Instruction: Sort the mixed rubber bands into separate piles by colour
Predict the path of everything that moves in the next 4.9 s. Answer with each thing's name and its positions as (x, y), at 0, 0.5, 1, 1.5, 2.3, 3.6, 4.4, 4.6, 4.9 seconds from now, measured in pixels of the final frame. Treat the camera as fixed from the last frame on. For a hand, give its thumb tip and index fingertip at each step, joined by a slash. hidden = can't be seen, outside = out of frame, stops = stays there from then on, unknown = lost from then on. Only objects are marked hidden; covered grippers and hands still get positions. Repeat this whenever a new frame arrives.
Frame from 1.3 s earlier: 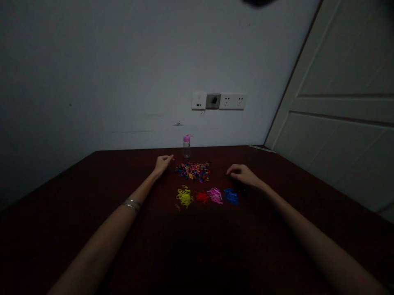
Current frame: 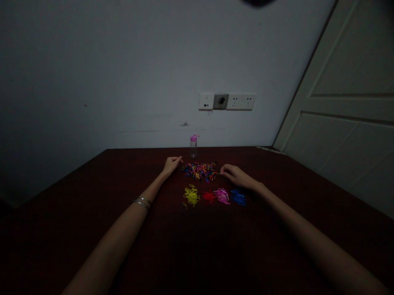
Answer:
yellow rubber band: (219, 174) (197, 191) hidden hidden hidden hidden hidden hidden hidden
left hand: (182, 157)/(182, 163) (182, 156)/(183, 163) (194, 163)/(193, 167) (203, 180)/(208, 180) (210, 177)/(213, 179) (200, 158)/(198, 164) (188, 158)/(188, 164) stops
right hand: (222, 173)/(222, 175) (200, 192)/(199, 191) (225, 168)/(222, 165) (234, 167)/(232, 165) (235, 166)/(232, 164) (228, 171)/(224, 170) (214, 179)/(211, 179) (215, 178)/(212, 177) (219, 174)/(215, 174)

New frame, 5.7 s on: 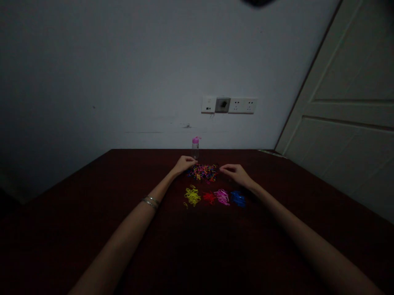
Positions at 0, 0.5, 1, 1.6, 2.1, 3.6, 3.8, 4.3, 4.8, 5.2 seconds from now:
black rubber band: (219, 170) (217, 169) (230, 167) (242, 178) hidden hidden hidden hidden hidden hidden
red rubber band: (209, 183) (209, 183) (211, 182) (209, 192) hidden hidden hidden hidden hidden hidden
black rubber band: hidden hidden hidden hidden hidden hidden hidden hidden (217, 169) (228, 169)
left hand: (198, 163)/(197, 165) (217, 172)/(217, 174) (210, 181)/(211, 183) (207, 193)/(205, 192) (203, 180)/(204, 181) (196, 160)/(194, 166) (188, 159)/(187, 164) (187, 160)/(186, 166) stops
right hand: (221, 170)/(219, 172) (220, 168)/(218, 170) (231, 167)/(230, 168) (245, 177)/(243, 179) (246, 179)/(242, 180) (230, 177)/(226, 177) (225, 175)/(221, 174) (219, 173)/(215, 171) (221, 172)/(217, 170) (233, 172)/(229, 170)

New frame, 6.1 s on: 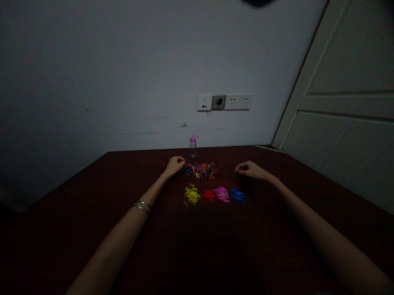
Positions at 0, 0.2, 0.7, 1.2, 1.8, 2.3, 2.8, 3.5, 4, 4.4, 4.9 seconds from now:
pink rubber band: hidden hidden (190, 169) (219, 178) hidden hidden hidden hidden hidden hidden hidden
black rubber band: hidden hidden hidden hidden hidden hidden (214, 171) (229, 169) (239, 176) hidden hidden
blue rubber band: hidden hidden hidden hidden hidden hidden hidden hidden hidden (200, 180) (209, 175)
left hand: (184, 162)/(186, 163) (188, 170)/(188, 171) (188, 169)/(189, 170) (216, 178)/(217, 179) (198, 164)/(199, 164) (182, 161)/(182, 163) (183, 163)/(183, 164) (188, 165)/(188, 166) (198, 175)/(197, 176) (199, 180)/(198, 181) (207, 179)/(209, 182)
right hand: (238, 173)/(235, 173) (237, 173)/(234, 174) (238, 174)/(235, 175) (238, 173)/(234, 173) (236, 172)/(232, 172) (221, 173)/(217, 172) (218, 176)/(213, 174) (233, 172)/(229, 170) (248, 177)/(240, 176) (242, 172)/(237, 173) (239, 170)/(236, 171)

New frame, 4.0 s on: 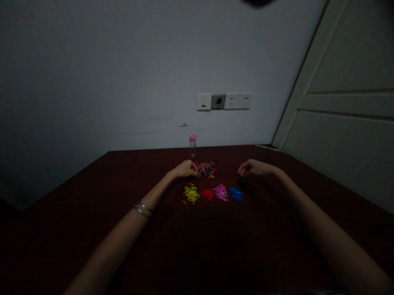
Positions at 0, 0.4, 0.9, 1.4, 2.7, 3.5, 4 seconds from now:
blue rubber band: hidden (199, 179) (209, 174) (237, 182) hidden hidden hidden
red rubber band: hidden hidden hidden hidden hidden (216, 167) (209, 171)
left hand: (197, 175)/(197, 176) (198, 180)/(198, 180) (206, 179)/(208, 181) (236, 181)/(237, 181) (183, 159)/(186, 160) (184, 160)/(187, 161) (186, 160)/(188, 161)
right hand: (247, 176)/(239, 176) (242, 172)/(236, 172) (239, 170)/(236, 171) (240, 169)/(236, 170) (222, 174)/(216, 169) (220, 168)/(217, 168) (214, 175)/(208, 172)

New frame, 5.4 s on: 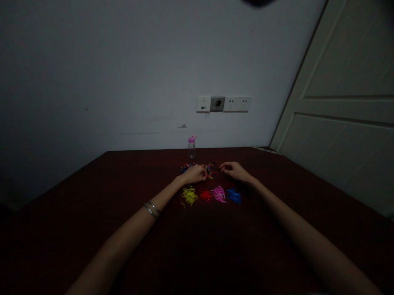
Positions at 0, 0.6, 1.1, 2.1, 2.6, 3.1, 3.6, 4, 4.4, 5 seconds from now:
red rubber band: (206, 179) (203, 192) hidden hidden hidden hidden hidden hidden hidden hidden
yellow rubber band: hidden hidden hidden hidden (193, 175) (186, 184) (180, 189) stops
yellow rubber band: hidden hidden hidden (211, 177) (211, 177) (211, 177) (211, 178) (196, 189) hidden hidden
left hand: (204, 178)/(206, 180) (200, 192)/(204, 192) (199, 184)/(201, 185) (192, 175)/(193, 174) (193, 175)/(195, 175) (186, 182)/(186, 183) (187, 171)/(187, 172) (184, 172)/(185, 173) (185, 177)/(184, 175) (182, 174)/(184, 176)
right hand: (225, 171)/(220, 169) (222, 173)/(218, 171) (219, 174)/(214, 172) (220, 175)/(215, 173) (226, 173)/(223, 171) (219, 176)/(215, 175) (214, 178)/(214, 179) (199, 188)/(197, 188) (205, 178)/(204, 179) (221, 170)/(219, 170)

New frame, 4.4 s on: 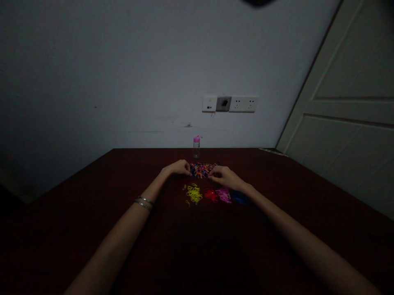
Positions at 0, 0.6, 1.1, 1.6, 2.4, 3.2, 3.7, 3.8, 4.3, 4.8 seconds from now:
blue rubber band: hidden hidden (194, 170) (233, 185) hidden hidden hidden hidden hidden hidden
left hand: (190, 176)/(188, 174) (187, 173)/(189, 175) (193, 171)/(194, 172) (226, 184)/(229, 186) (204, 161)/(204, 166) (184, 157)/(185, 163) (184, 157)/(185, 163) (184, 157)/(185, 163) (185, 158)/(185, 163) (212, 170)/(212, 169)
right hand: (210, 178)/(209, 178) (226, 170)/(223, 170) (229, 169)/(227, 170) (232, 168)/(230, 169) (229, 172)/(227, 172) (217, 174)/(216, 174) (220, 169)/(219, 169) (217, 171)/(217, 171) (213, 172)/(213, 173) (217, 165)/(217, 166)

